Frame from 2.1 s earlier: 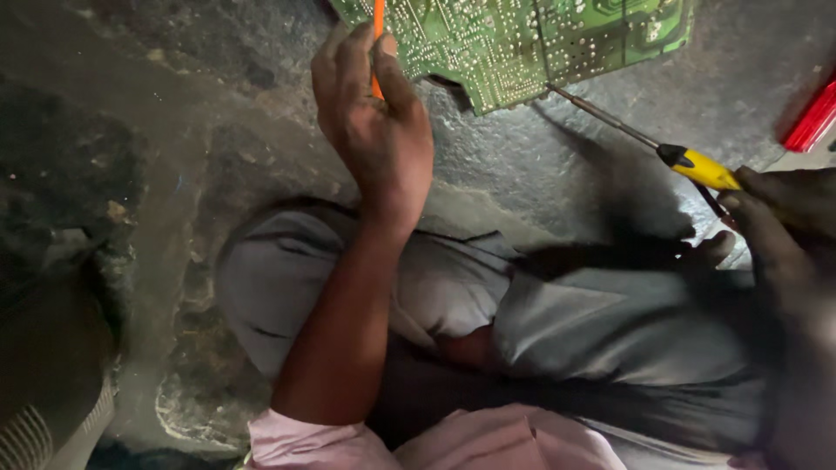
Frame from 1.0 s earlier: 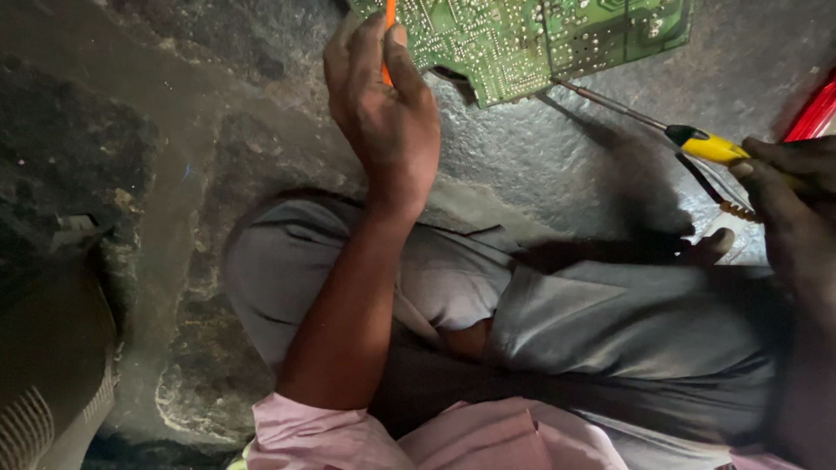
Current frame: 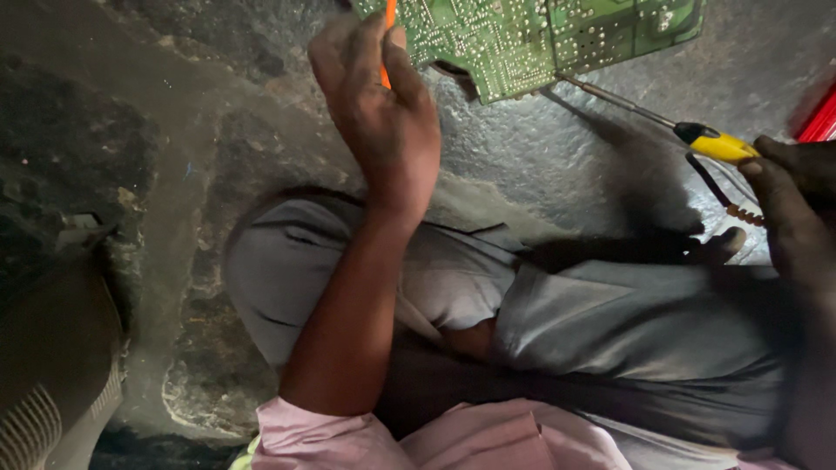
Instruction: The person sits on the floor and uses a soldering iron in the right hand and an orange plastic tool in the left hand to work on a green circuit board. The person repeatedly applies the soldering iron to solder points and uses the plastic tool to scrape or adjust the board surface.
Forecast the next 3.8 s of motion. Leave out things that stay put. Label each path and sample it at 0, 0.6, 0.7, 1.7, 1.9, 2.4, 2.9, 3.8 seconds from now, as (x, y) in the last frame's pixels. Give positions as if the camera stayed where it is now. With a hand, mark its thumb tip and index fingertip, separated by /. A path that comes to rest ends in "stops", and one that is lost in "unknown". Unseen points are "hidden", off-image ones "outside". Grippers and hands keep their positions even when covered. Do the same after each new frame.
yellow and black soldering iron: (704, 138) (705, 140) (705, 141) (790, 137) (770, 127) (709, 146) (708, 143) (689, 151)
orange plastic toothbrush: (391, 16) (500, 83) (496, 88) (494, 88) (491, 97) (411, 28) (344, 21) (341, 9)
left hand: (394, 43)/(390, 13) (504, 86)/(529, 56) (502, 87)/(526, 61) (495, 106)/(509, 91) (485, 111)/(495, 93) (413, 31)/(418, 7) (357, 22)/outside (356, 22)/outside
right hand: (754, 164)/(762, 144) (755, 165)/(764, 145) (756, 165)/(763, 147) (815, 178)/(804, 174) (819, 189)/(820, 185) (766, 165)/(770, 144) (769, 168)/(773, 147) (739, 184)/(745, 165)

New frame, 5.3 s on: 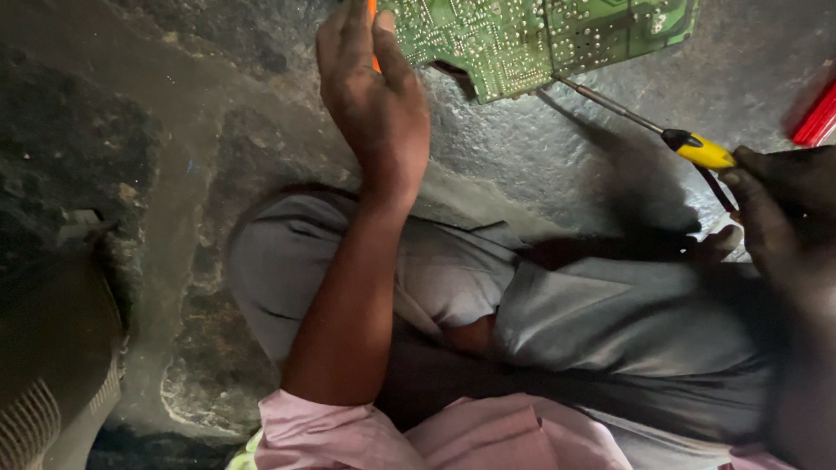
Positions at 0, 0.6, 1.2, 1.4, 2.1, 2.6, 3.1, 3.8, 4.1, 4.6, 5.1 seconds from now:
yellow and black soldering iron: (690, 145) (691, 145) (694, 145) (778, 139) (711, 155) (713, 150) (713, 154) (703, 152) (691, 161) (681, 162) (679, 160)
orange plastic toothbrush: (372, 12) (496, 74) (485, 96) (495, 98) (416, 18) (362, 28) (364, 28) (366, 21) (369, 16) stops
left hand: (378, 27)/outside (505, 67)/(525, 43) (497, 93)/(516, 83) (498, 93)/(508, 95) (423, 16)/(429, 6) (366, 26)/outside (366, 16)/outside (369, 25)/outside (371, 17)/outside stops
right hand: (734, 174)/(739, 156) (737, 170)/(740, 154) (751, 182)/(740, 166) (794, 183)/(778, 168) (768, 176)/(768, 154) (774, 183)/(774, 164) (769, 183)/(768, 165) (759, 187)/(762, 166) (743, 206)/(748, 189) (725, 197)/(723, 183) (729, 205)/(731, 189)

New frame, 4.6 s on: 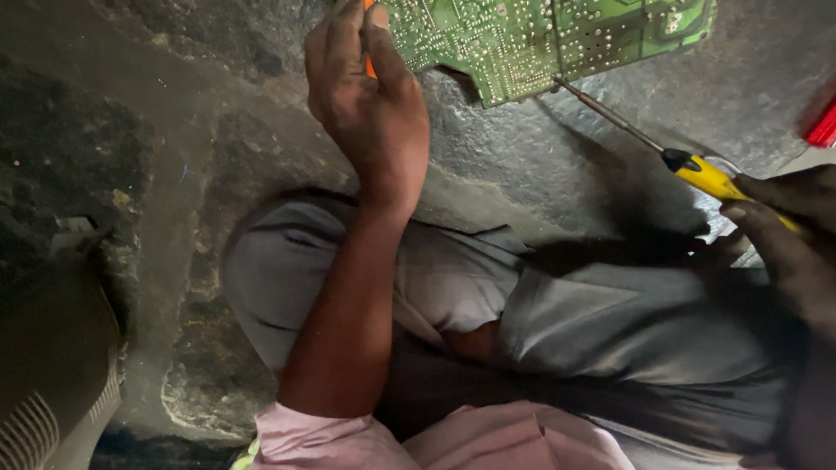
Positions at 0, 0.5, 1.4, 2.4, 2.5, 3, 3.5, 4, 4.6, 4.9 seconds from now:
yellow and black soldering iron: (690, 167) (687, 165) (685, 158) (689, 154) (687, 156) (685, 154) (684, 153) (685, 149) (767, 133) (749, 129)
orange plastic toothbrush: (367, 13) (363, 12) (362, 19) (362, 18) (361, 18) (467, 50) (477, 92) (468, 103) (495, 102) (494, 65)
left hand: (370, 27)/outside (369, 25)/outside (370, 29)/outside (368, 19)/outside (369, 23)/outside (468, 57)/(480, 23) (493, 82)/(508, 62) (486, 92)/(506, 79) (486, 105)/(497, 95) (500, 61)/(514, 43)
right hand: (735, 204)/(733, 189) (740, 213)/(741, 195) (722, 191)/(720, 180) (728, 183)/(720, 178) (732, 185)/(725, 176) (726, 186)/(733, 169) (727, 180)/(730, 164) (730, 182)/(731, 166) (797, 177)/(791, 156) (807, 183)/(803, 156)

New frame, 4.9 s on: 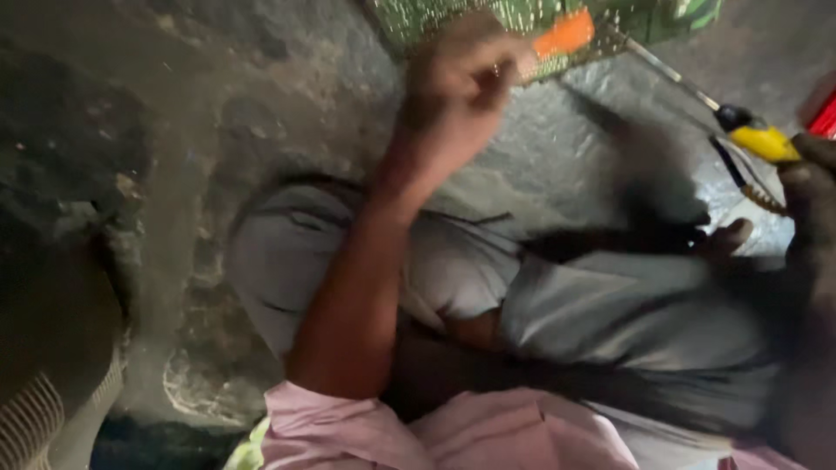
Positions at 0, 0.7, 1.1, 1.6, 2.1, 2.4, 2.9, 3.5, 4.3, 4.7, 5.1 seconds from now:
yellow and black soldering iron: (747, 129) (702, 142) (701, 145) (690, 154) (684, 156) (680, 156) (680, 153) (690, 147) (683, 150) (682, 150) (776, 152)
orange plastic toothbrush: (511, 61) (372, 21) (372, 23) (368, 22) (374, 24) (375, 21) (375, 21) (378, 67) (477, 107) (482, 108) (485, 119)
left hand: (516, 57)/(532, 41) (414, 21)/outside (418, 28)/outside (418, 29)/outside (419, 25)/outside (417, 20)/outside (390, 22)/outside (390, 66)/(386, 28) (499, 95)/(520, 72) (507, 100)/(524, 85) (507, 108)/(517, 103)
right hand: (799, 180)/(795, 155) (760, 181)/(757, 162) (758, 176)/(753, 154) (734, 194)/(730, 179) (727, 193)/(716, 186) (719, 191)/(711, 195) (719, 185)/(710, 175) (717, 170)/(713, 164) (722, 164)/(720, 163) (717, 161)/(715, 153) (722, 163)/(723, 153)

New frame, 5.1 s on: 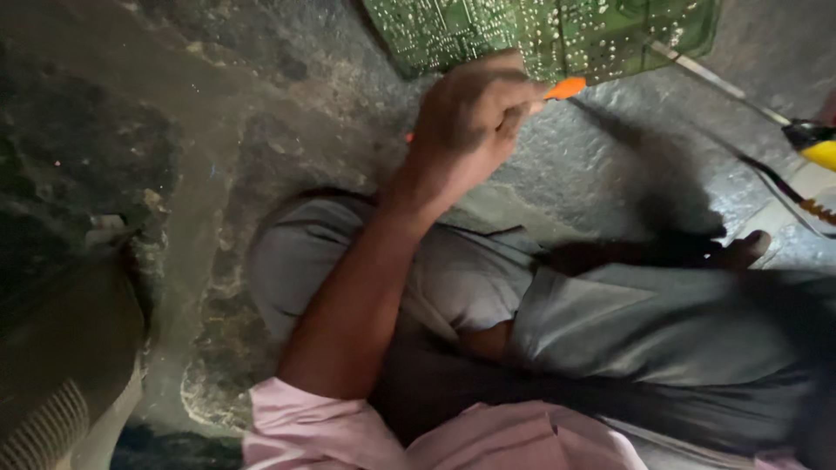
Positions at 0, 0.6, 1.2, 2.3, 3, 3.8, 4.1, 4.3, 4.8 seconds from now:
yellow and black soldering iron: (815, 145) (765, 140) (731, 150) (695, 172) (689, 174) (695, 166) (695, 162) stops
orange plastic toothbrush: (496, 110) (494, 100) (402, 20) (368, 11) (369, 12) (370, 15) (372, 16) (376, 25) (486, 70)
left hand: (520, 98)/(531, 92) (518, 98)/(528, 90) (419, 2)/outside (377, 20)/outside (379, 18)/outside (379, 14)/outside (383, 12)/outside (383, 6)/outside (514, 66)/(525, 37)
right hand: (755, 158)/(754, 148) (773, 155)/(771, 147) (766, 163)/(765, 155) (726, 213)/(706, 200) (726, 236)/(700, 199) (728, 199)/(723, 179) (731, 199)/(732, 184) (734, 192)/(736, 180) (739, 200)/(741, 178)

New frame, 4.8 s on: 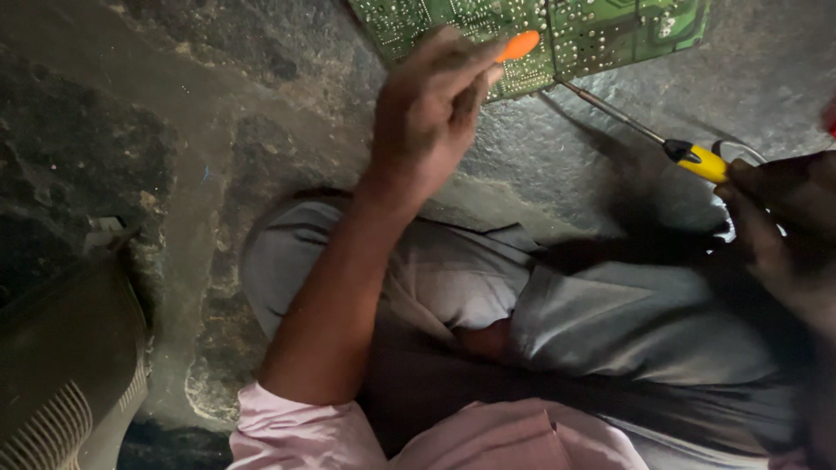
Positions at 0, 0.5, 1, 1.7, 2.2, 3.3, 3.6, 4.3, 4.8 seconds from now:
yellow and black soldering iron: (692, 157) (691, 156) (761, 146) (710, 163) (719, 156) (718, 156) (715, 154) (699, 164) (702, 148)
orange plastic toothbrush: (468, 72) (481, 95) (481, 94) (370, 8) (337, 8) stops
left hand: (496, 67)/(506, 38) (509, 79)/(529, 60) (493, 107)/(524, 90) outside (376, 10)/outside (386, 19)/outside (388, 20)/outside (391, 23)/outside (387, 22)/(344, 6)
right hand: (734, 200)/(736, 177) (732, 195)/(737, 179) (757, 195)/(755, 181) (771, 187)/(752, 181) (771, 179)/(772, 164) (771, 173)/(767, 168) (774, 173)/(771, 158) (740, 189)/(730, 182) (731, 158)/(730, 150)

